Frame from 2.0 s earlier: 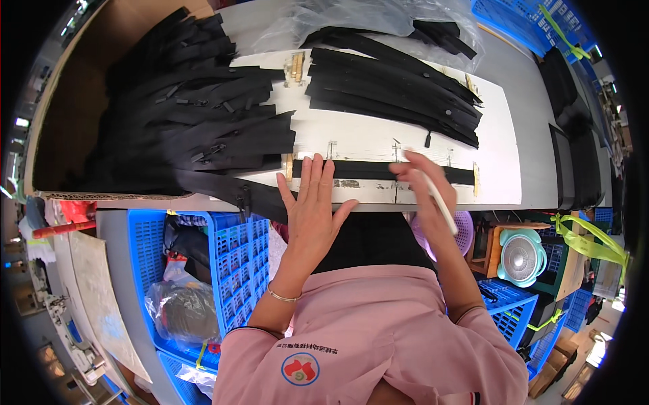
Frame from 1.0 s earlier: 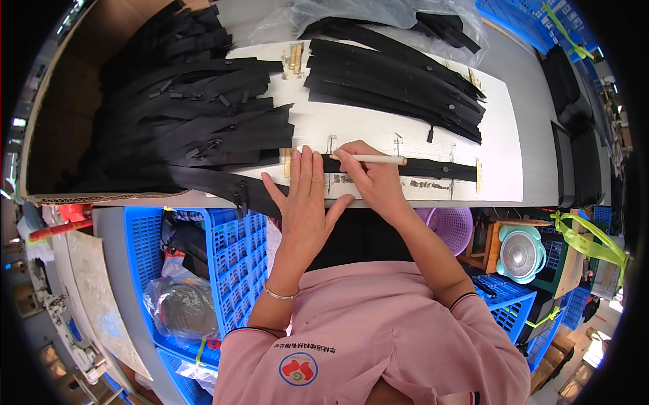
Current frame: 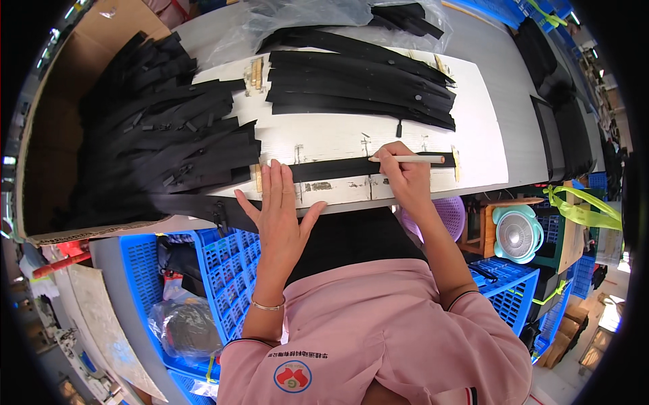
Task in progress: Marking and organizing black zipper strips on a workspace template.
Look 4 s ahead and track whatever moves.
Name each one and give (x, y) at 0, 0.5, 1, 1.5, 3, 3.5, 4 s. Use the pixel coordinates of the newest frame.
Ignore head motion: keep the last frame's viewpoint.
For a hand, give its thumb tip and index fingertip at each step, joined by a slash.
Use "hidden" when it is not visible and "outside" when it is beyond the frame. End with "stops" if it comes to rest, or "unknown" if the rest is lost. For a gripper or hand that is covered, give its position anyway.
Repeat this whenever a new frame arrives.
white marking pencil: (409, 159) (404, 158) (402, 157) (400, 158) (450, 157) (429, 165) (360, 194)
black zipper strip: (363, 166) (358, 167) (367, 166) (366, 165) (354, 168) (344, 159) hidden
right hand: (383, 153)/(378, 159) (378, 152)/(373, 156) (376, 152)/(373, 157) (377, 161)/(374, 167) (431, 156)/(424, 162) (407, 152)/(419, 143) (336, 169)/(334, 160)

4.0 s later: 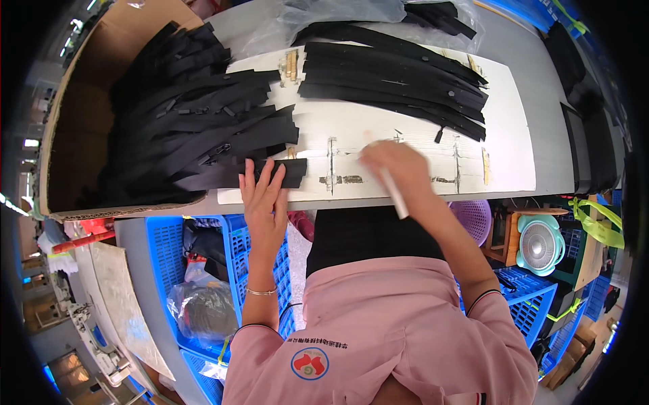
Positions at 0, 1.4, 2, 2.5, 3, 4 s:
white marking pencil: (391, 189) (509, 183) (477, 187) (462, 181) (373, 155) (382, 160)
black zipper strip: (218, 177) (398, 167) (410, 165) (395, 164) (399, 166) (407, 163)
left hand: (282, 190)/(281, 169) (337, 194)/(331, 166) (324, 195)/(317, 168) (330, 194)/(324, 167) (339, 194)/(327, 166) (339, 195)/(328, 168)
right hand: (370, 162)/(368, 154) (495, 165)/(494, 157) (478, 169)/(483, 162) (436, 165)/(430, 157) (346, 153)/(343, 156) (352, 162)/(348, 171)

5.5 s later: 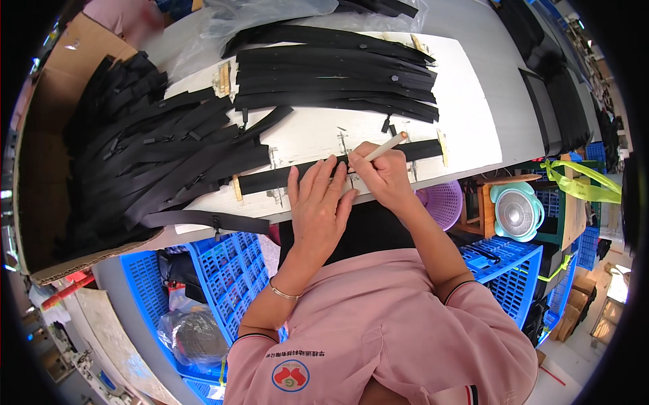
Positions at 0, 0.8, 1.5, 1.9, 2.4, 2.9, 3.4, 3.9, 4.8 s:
white marking pencil: (379, 151) (443, 136) (435, 139) (455, 164) (451, 148) (436, 65) (408, 181) (417, 181) (445, 170)
black zipper strip: (345, 164) (333, 169) (337, 164) (334, 162) (342, 157) (337, 42) hidden hidden hidden
black zipper strip: (182, 217) (182, 217) (182, 217) (182, 217) (174, 217) (210, 226) (293, 192) (331, 170) (332, 161)
right hand: (352, 156)/(351, 164) (419, 134)/(412, 139) (413, 142)/(410, 149) (424, 148)/(424, 140) (432, 145)/(428, 130) (424, 56)/(434, 40) (385, 173)/(387, 157) (414, 163)/(417, 156) (432, 153)/(433, 140)

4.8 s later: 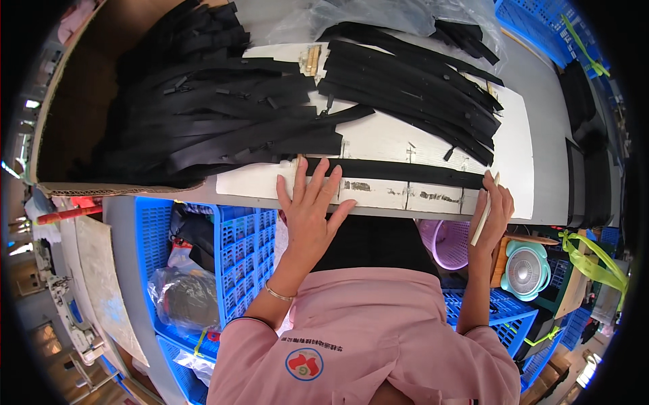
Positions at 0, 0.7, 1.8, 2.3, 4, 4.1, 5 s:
white marking pencil: (485, 211) (386, 167) (443, 174) (441, 176) (458, 220) (458, 220) (482, 189)
black zipper strip: (396, 171) (417, 176) (391, 174) (393, 176) (406, 174) (409, 175) (384, 175)
left hand: (349, 202)/(337, 170) (352, 204)/(334, 168) (348, 203)/(332, 169) (347, 202)/(333, 170) (406, 184)/(408, 178) (413, 185)/(415, 178) (443, 190)/(447, 183)
right hand: (478, 192)/(482, 181) (356, 160)/(353, 159) (414, 163)/(404, 169) (419, 164)/(414, 170) (455, 204)/(467, 188) (455, 204)/(467, 188) (465, 179)/(459, 178)

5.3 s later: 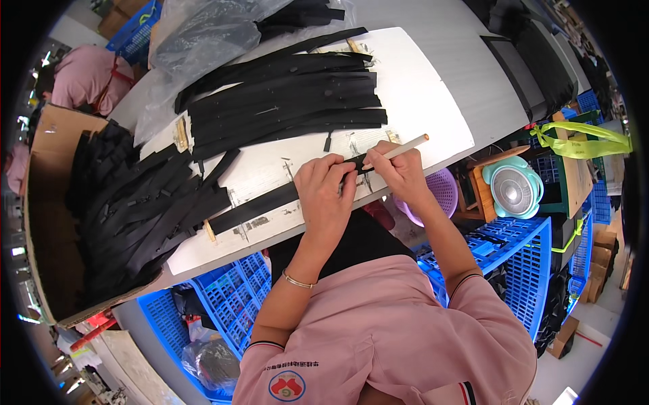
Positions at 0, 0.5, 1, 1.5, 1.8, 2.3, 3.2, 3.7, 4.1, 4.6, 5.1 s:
white marking pencil: (399, 151) (408, 153) (372, 159) (372, 127) (353, 206) (404, 181) (367, 190) (278, 191) (275, 194) (276, 197) (334, 169)
black zipper strip: (292, 191) (281, 196) (290, 175) (293, 153) (283, 155) stops
black zipper strip: (186, 210) (186, 210) (175, 213) (223, 212) (238, 214) (290, 194) (285, 195) (302, 192) (299, 192) (299, 192) (289, 196)
left hand: (352, 174)/(350, 168) (333, 180)/(329, 166) (211, 180)/(207, 173) (283, 189)/(282, 185) (298, 183)/(294, 176) (250, 197)/(247, 189) (265, 233)/(238, 216) stops
right hand: (370, 154)/(368, 160) (379, 148)/(367, 152) (347, 159)/(357, 137) (357, 115)/(365, 104) (340, 196)/(332, 184) (391, 172)/(387, 159) (337, 176)/(327, 165) (252, 201)/(252, 199) (249, 201)/(251, 201) (251, 211)/(257, 212) (303, 172)/(301, 179)

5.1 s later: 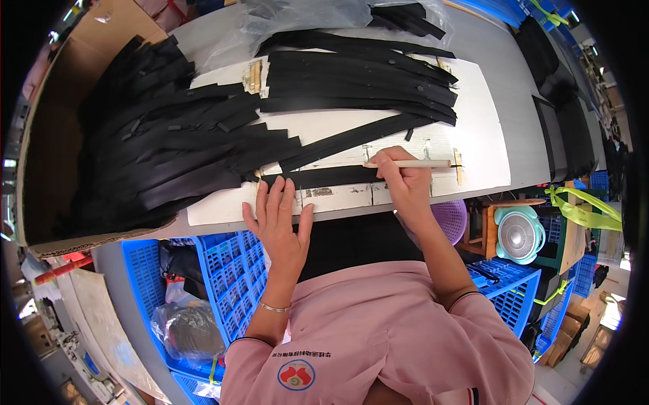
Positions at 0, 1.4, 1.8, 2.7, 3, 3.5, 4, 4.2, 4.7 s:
white marking pencil: (409, 164) (401, 167) (427, 209) (435, 206) (432, 208) (441, 205) (457, 174) stops
black zipper strip: (355, 175) (364, 173) (371, 173) (374, 174) (372, 175) (355, 178) stops
left hand: (309, 207)/(290, 183) (360, 180)/(359, 173) (359, 180)/(357, 173) (351, 183)/(350, 175) (349, 184)/(349, 175) (411, 178)/(413, 171) stops
right hand: (380, 157)/(373, 163) (374, 164)/(377, 176) (399, 186)/(401, 177) (431, 193)/(434, 176) (429, 195)/(429, 181) (433, 192)/(434, 176) (436, 164)/(428, 167) (435, 164)/(428, 166) (434, 170)/(430, 176)

